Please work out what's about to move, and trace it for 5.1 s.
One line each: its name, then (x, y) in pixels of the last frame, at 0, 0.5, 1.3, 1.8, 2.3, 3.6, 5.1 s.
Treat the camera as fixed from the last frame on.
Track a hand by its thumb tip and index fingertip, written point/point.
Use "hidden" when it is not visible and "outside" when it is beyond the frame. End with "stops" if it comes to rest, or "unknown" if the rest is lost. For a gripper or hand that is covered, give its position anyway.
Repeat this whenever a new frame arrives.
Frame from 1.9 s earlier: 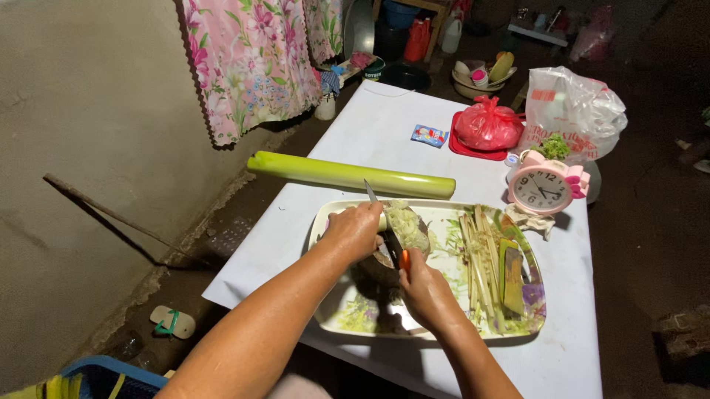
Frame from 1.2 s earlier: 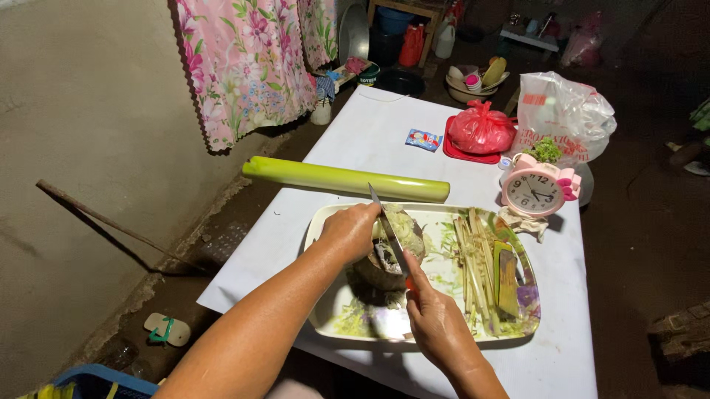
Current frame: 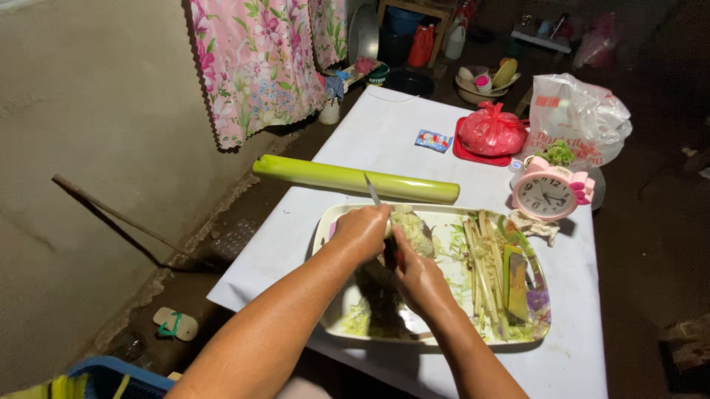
knife with orange handle: (390, 235) (403, 245) (404, 247) (406, 242) (402, 240) stops
right hand: (401, 268)/(398, 225) (419, 296)/(416, 246) (420, 291)/(415, 244) (420, 293)/(420, 244) (415, 289)/(413, 241) stops

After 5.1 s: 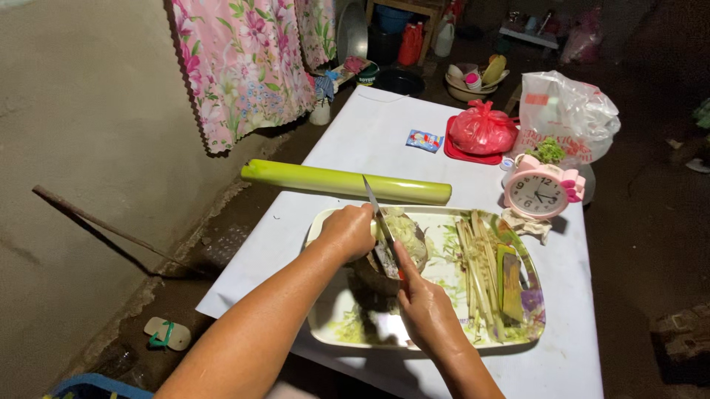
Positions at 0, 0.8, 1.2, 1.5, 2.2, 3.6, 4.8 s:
right hand: (401, 288)/(399, 238) (403, 286)/(401, 239) (404, 286)/(402, 236) (404, 291)/(402, 241) (402, 282)/(400, 233) (395, 272)/(391, 227) (402, 288)/(399, 241)

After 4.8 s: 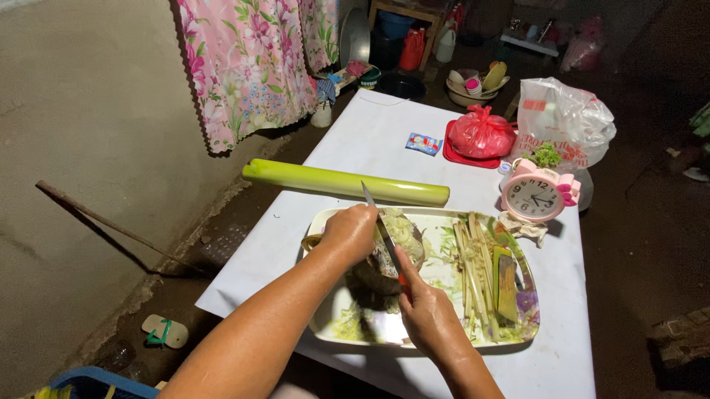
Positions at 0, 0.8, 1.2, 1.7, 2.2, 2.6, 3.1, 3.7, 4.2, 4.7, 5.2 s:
knife with orange handle: (388, 243) (380, 236) (388, 241) (387, 238) (384, 235) (388, 237) (388, 237) (387, 236) (380, 230) (388, 240) (385, 234)
right hand: (402, 290)/(400, 243) (389, 266)/(388, 222) (402, 289)/(400, 239) (400, 279)/(396, 233) (397, 273)/(392, 227) (401, 279)/(398, 234) (404, 286)/(401, 238) (402, 281)/(398, 235) (395, 269)/(389, 227) (403, 287)/(401, 239) (393, 270)/(390, 225)

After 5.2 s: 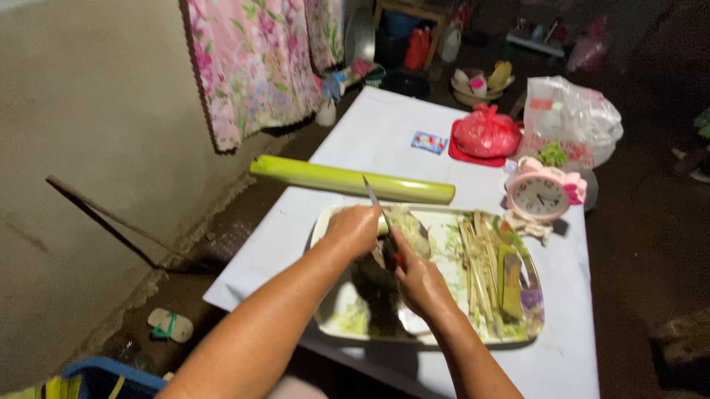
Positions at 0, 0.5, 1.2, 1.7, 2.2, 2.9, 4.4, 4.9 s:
knife with orange handle: (390, 232) (396, 239) (388, 228) (387, 229) (394, 234) (395, 242) (389, 238) (405, 234)
short pale green stalk piece: (364, 227) (362, 228) (358, 226) (365, 226) (361, 226) (362, 228) (356, 216) (377, 214)
left hand: (369, 236)/(371, 221) (365, 238)/(373, 215) (372, 237)/(373, 215) (370, 230)/(375, 214) (370, 232)/(371, 214) (368, 233)/(372, 215) (360, 229)/(355, 199) (387, 228)/(379, 198)
right hand: (399, 267)/(396, 223) (410, 283)/(407, 235) (401, 271)/(398, 226) (400, 261)/(395, 220) (407, 278)/(404, 231) (405, 288)/(405, 236) (405, 285)/(405, 245) (409, 269)/(413, 225)

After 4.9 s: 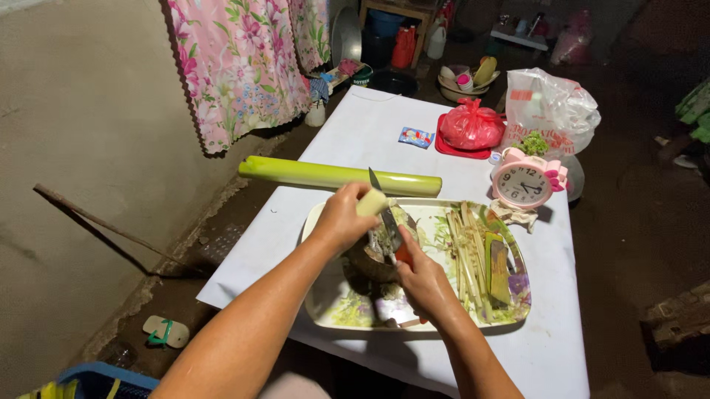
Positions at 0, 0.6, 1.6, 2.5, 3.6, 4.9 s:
knife with orange handle: (392, 225) (382, 235) (386, 236) (376, 222) (387, 230) (380, 226)
short pale green stalk piece: (364, 207) (352, 212) (350, 227) stops
left hand: (374, 221)/(366, 192) (358, 224)/(354, 195) (358, 232)/(368, 214) (359, 230)/(365, 215) (365, 226)/(369, 215) (368, 232)/(366, 215)
right hand: (397, 259)/(400, 216) (397, 275)/(392, 235) (403, 288)/(400, 239) (389, 258)/(383, 215) (402, 277)/(399, 229) (390, 266)/(389, 222)

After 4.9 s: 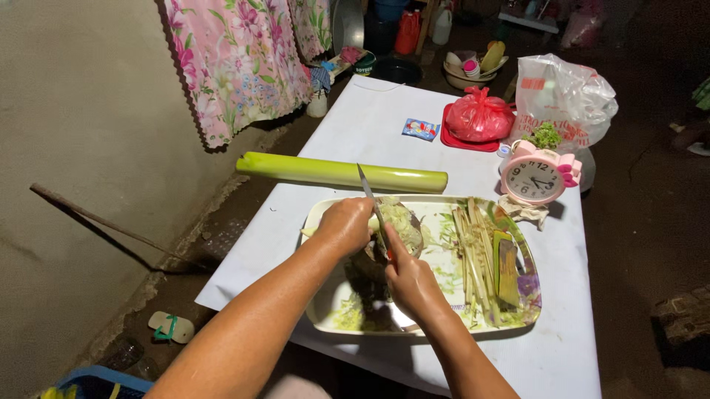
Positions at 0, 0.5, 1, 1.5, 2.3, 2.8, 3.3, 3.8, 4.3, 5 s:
knife with orange handle: (382, 226) (385, 226) (378, 219) (383, 226) (383, 232) (371, 239) (375, 240) (388, 231) (386, 232) (379, 224)
short pale green stalk piece: (351, 225) (348, 224) (348, 226) (349, 224) (351, 226) (352, 196) (351, 205) (349, 226) stops
left hand: (370, 231)/(367, 214) (367, 229)/(370, 209) (367, 231)/(366, 215) (369, 229)/(369, 213) (362, 238)/(364, 211) (362, 207)/(352, 179) (358, 218)/(352, 189) (363, 234)/(369, 211) stops
right hand: (393, 267)/(391, 222) (400, 269)/(397, 218) (393, 263)/(388, 216) (397, 271)/(394, 225) (401, 274)/(395, 229) (384, 276)/(379, 234) (392, 278)/(386, 237) (404, 281)/(401, 233) (404, 285)/(402, 239) (396, 276)/(393, 226)

